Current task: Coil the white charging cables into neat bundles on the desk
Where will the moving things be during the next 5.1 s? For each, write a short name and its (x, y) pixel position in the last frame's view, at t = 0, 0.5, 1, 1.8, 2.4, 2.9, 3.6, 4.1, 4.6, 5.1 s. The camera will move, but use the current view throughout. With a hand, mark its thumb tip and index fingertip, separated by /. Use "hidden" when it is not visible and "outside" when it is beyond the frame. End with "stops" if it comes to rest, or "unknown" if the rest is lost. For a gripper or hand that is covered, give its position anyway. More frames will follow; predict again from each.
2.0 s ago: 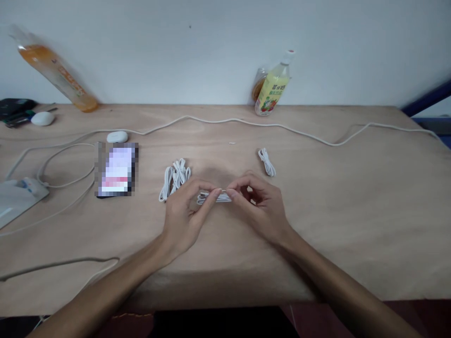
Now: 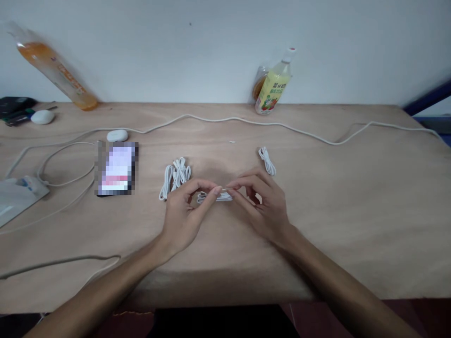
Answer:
left hand: (219, 190)/(220, 194) (223, 189)/(222, 197) (223, 189)/(223, 198) (220, 187)/(222, 203) (220, 189)/(219, 205) (220, 188)/(218, 198) (218, 186)/(216, 201) stops
right hand: (229, 188)/(226, 190) (232, 189)/(227, 193) (238, 181)/(232, 183) (223, 192)/(222, 193) (219, 196)/(220, 196) (220, 199)/(220, 203) (218, 198)/(219, 199) (220, 194)/(223, 195) (221, 192)/(222, 198) (219, 193)/(221, 198)

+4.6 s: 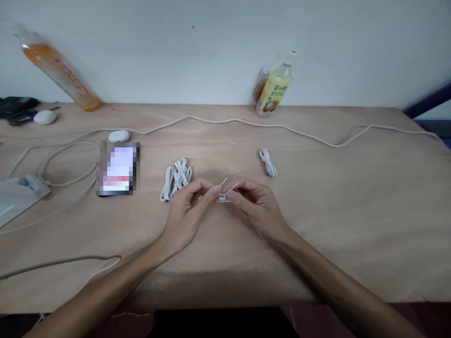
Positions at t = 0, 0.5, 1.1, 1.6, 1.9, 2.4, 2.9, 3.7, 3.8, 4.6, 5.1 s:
left hand: (220, 187)/(220, 201) (221, 186)/(219, 202) (222, 189)/(226, 203) (220, 189)/(226, 201) (220, 189)/(225, 199) (219, 189)/(220, 203) (228, 193)/(229, 200) (228, 194)/(228, 206) (228, 193)/(229, 205) (225, 192)/(224, 202) (226, 190)/(224, 201)
right hand: (223, 192)/(223, 198) (221, 194)/(223, 198) (224, 188)/(223, 199) (225, 186)/(224, 196) (223, 191)/(223, 196) (234, 182)/(228, 186) (226, 186)/(225, 192) (227, 190)/(228, 194) (228, 190)/(229, 195) (228, 189)/(225, 195) (230, 188)/(226, 192)

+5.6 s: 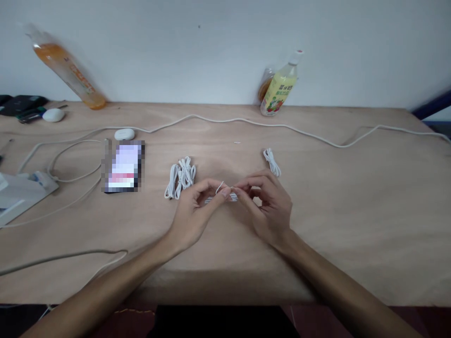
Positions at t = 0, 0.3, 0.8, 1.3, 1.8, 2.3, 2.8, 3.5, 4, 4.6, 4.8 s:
left hand: (232, 190)/(232, 196) (232, 190)/(233, 195) (230, 190)/(230, 196) (229, 189)/(229, 201) (230, 191)/(229, 205) (228, 193)/(229, 196) stops

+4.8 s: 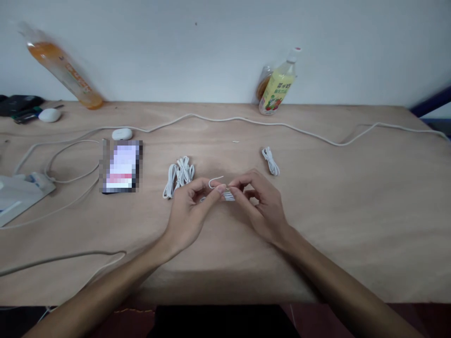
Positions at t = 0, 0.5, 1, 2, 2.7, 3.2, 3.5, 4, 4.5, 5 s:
white charging cable: (225, 196) (225, 196) (225, 196) (225, 196) (225, 196) (221, 195) (222, 197) (223, 194) (226, 178) (229, 186)
white twist tie: (214, 181) (215, 182) (216, 181) (221, 179) (232, 171) (239, 173) stops
left hand: (226, 186)/(225, 193) (228, 189)/(226, 198) (227, 187)/(228, 195) (221, 181)/(223, 194) (223, 190)/(221, 183) (220, 198)/(225, 193) (222, 198)/(227, 199) (225, 194)/(229, 192) (225, 184)/(226, 189) (224, 185)/(226, 202)
right hand: (230, 187)/(229, 193) (233, 187)/(230, 194) (232, 186)/(230, 193) (232, 186)/(230, 192) (240, 177)/(236, 181) (243, 177)/(240, 177) (244, 175)/(238, 176) (226, 186)/(223, 199) (236, 176)/(226, 184) (231, 180)/(228, 194)

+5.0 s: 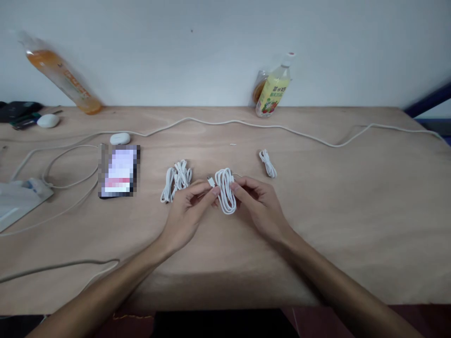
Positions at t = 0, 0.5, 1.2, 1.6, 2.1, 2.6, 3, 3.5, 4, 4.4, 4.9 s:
white charging cable: (225, 191) (225, 191) (226, 193) (226, 197) (225, 196) (225, 194) (222, 198) (222, 198) (224, 201) (226, 203) (228, 204)
left hand: (221, 188)/(224, 205) (220, 184)/(225, 178) (221, 186)/(215, 181) (226, 193)/(218, 188) (223, 185)/(227, 184) (219, 181)/(229, 184) (219, 186)/(227, 185) (226, 187)/(226, 185) (225, 188)/(227, 187) (227, 190)/(229, 190) (226, 190)/(229, 192)
right hand: (228, 183)/(225, 197) (224, 186)/(228, 183) (229, 185)/(225, 188) (225, 191)/(217, 199) (230, 184)/(220, 199) (229, 185)/(215, 189) (224, 192)/(218, 199) (223, 192)/(220, 205) (224, 192)/(216, 205) (224, 190)/(223, 207) (223, 191)/(225, 206)

